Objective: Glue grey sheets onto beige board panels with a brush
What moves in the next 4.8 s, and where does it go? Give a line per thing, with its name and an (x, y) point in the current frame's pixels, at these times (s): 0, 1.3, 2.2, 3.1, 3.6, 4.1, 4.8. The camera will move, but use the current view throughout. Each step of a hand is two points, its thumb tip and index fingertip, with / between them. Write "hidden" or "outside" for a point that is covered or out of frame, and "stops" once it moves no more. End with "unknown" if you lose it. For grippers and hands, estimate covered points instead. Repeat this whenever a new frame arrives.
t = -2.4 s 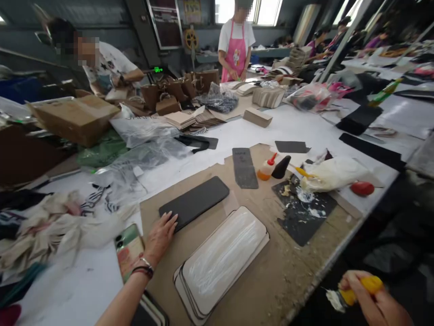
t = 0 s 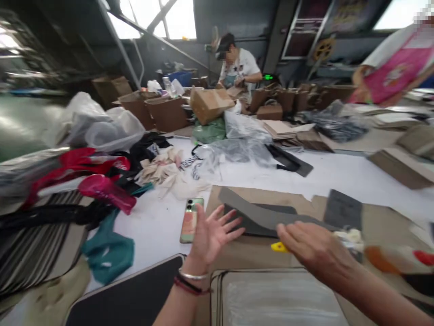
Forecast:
yellow-handled glue brush: (312, 244) outside (344, 315) (357, 322) outside outside hidden
grey rounded sheet: (271, 217) outside (276, 316) (276, 314) (274, 320) (264, 322) outside
beige board panel: (281, 301) (281, 301) (281, 301) (281, 301) outside outside outside
left hand: (203, 204)/(230, 207) outside (234, 312)/outside (234, 315)/outside (212, 319)/(215, 319) (216, 319)/(213, 317) (213, 305)/(225, 298)
right hand: (293, 237)/(281, 235) outside (340, 315)/(340, 322) (350, 318)/(349, 321) outside outside unknown

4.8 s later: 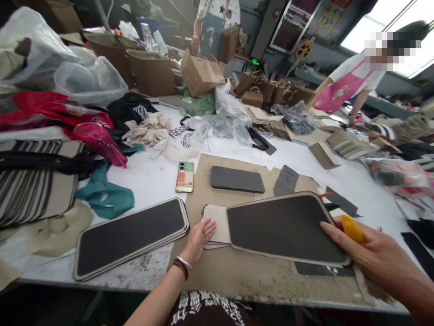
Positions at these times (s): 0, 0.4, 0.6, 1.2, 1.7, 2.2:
yellow-handled glue brush: (353, 233) (383, 234) (343, 227) (274, 234) stops
grey rounded sheet: (285, 227) (293, 221) (268, 218) (232, 227) stops
beige board panel: (285, 228) (292, 222) (268, 219) (237, 227) stops
left hand: (205, 221)/(211, 219) (202, 211)/(214, 217) (204, 210)/(216, 213) (201, 223)/(205, 222) (205, 223)/(205, 224) (204, 225)/(205, 226)
right hand: (324, 232)/(332, 231) (333, 223)/(338, 219) (314, 217)/(314, 221) (264, 233)/(269, 239) stops

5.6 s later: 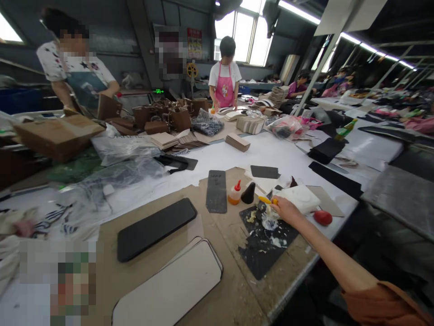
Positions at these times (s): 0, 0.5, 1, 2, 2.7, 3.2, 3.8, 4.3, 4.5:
yellow-handled glue brush: (270, 202) (287, 207) (273, 256) (203, 257) outside (208, 286) outside outside (141, 299)
right hand: (271, 204)/(271, 205) (286, 206)/(286, 208) (261, 256)/(269, 252) (198, 258)/(205, 254) outside (203, 290)/(207, 283) outside outside (135, 301)/(141, 299)

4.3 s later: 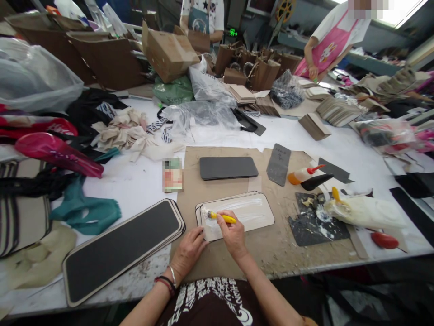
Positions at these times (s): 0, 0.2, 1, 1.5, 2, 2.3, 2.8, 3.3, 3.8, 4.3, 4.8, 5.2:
yellow-handled glue brush: (219, 216) (234, 208) (260, 216) (259, 229) (223, 238) (239, 224) (284, 216) (289, 220) (276, 233) (279, 218) (292, 226) (245, 174)
left hand: (205, 240)/(206, 236) (205, 240)/(207, 236) (207, 241)/(210, 234) (204, 232)/(205, 229) (205, 232)/(205, 235) (205, 231)/(204, 235) (207, 230)/(203, 235) (208, 228)/(201, 234) (208, 230)/(202, 235) (203, 226)/(197, 232) (203, 225)/(198, 232) (199, 226)/(195, 228)
right hand: (222, 215)/(220, 215) (233, 206)/(231, 207) (257, 219)/(254, 217) (259, 230)/(256, 225) (223, 238)/(220, 237) (237, 225)/(235, 224) (284, 213)/(282, 214) (287, 217)/(284, 218) (271, 232)/(268, 232) (281, 217)/(279, 217) (291, 221)/(290, 224) (242, 174)/(241, 175)

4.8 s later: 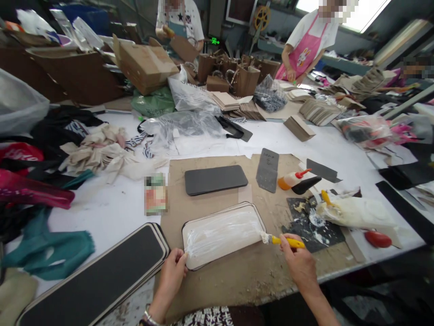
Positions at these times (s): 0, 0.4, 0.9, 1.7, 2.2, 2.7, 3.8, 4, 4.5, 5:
yellow-handled glue brush: (283, 241) (231, 186) (229, 185) (227, 187) (227, 186) (251, 168) (263, 226) stops
grey rounded sheet: (216, 179) (216, 179) (216, 179) (216, 179) (217, 177) (224, 169) (224, 234) (224, 233) (225, 231) (221, 232)
left hand: (189, 251)/(184, 259) (185, 252)/(181, 253) (186, 241)/(186, 240) (187, 196)/(187, 188) (192, 186)/(192, 190) (207, 168)/(209, 169) (198, 252)/(192, 269) (198, 250)/(194, 267) stops
right hand: (281, 236)/(281, 237) (228, 187)/(228, 187) (221, 186)/(219, 189) (219, 187)/(217, 191) (217, 188)/(216, 188) (245, 170)/(244, 168) (261, 226)/(262, 229) stops

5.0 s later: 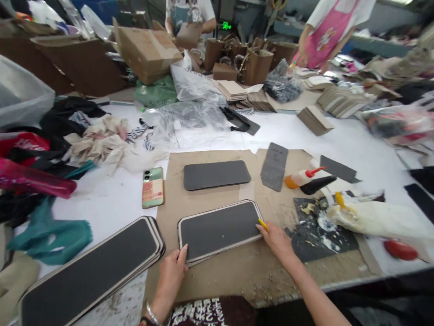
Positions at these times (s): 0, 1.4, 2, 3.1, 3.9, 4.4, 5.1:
yellow-handled glue brush: (264, 225) (271, 233) (269, 231) (248, 270) (267, 240) (264, 228) (272, 231)
grey rounded sheet: (220, 230) (217, 233) (215, 235) (223, 229) (208, 233) (210, 233) (216, 230)
beige board panel: (220, 231) (216, 235) (215, 236) (222, 229) (208, 234) (210, 234) (216, 231)
left hand: (189, 245)/(187, 264) (182, 244)/(178, 256) (183, 243)/(181, 249) (202, 234)/(192, 234) (181, 250)/(175, 254) (183, 242)/(177, 250) (176, 231)/(181, 239)
right hand: (261, 227)/(264, 230) (265, 233)/(265, 233) (261, 228)/(260, 229) (231, 253)/(226, 240) (260, 223)/(255, 224) (253, 226)/(257, 226) (256, 226)/(262, 230)

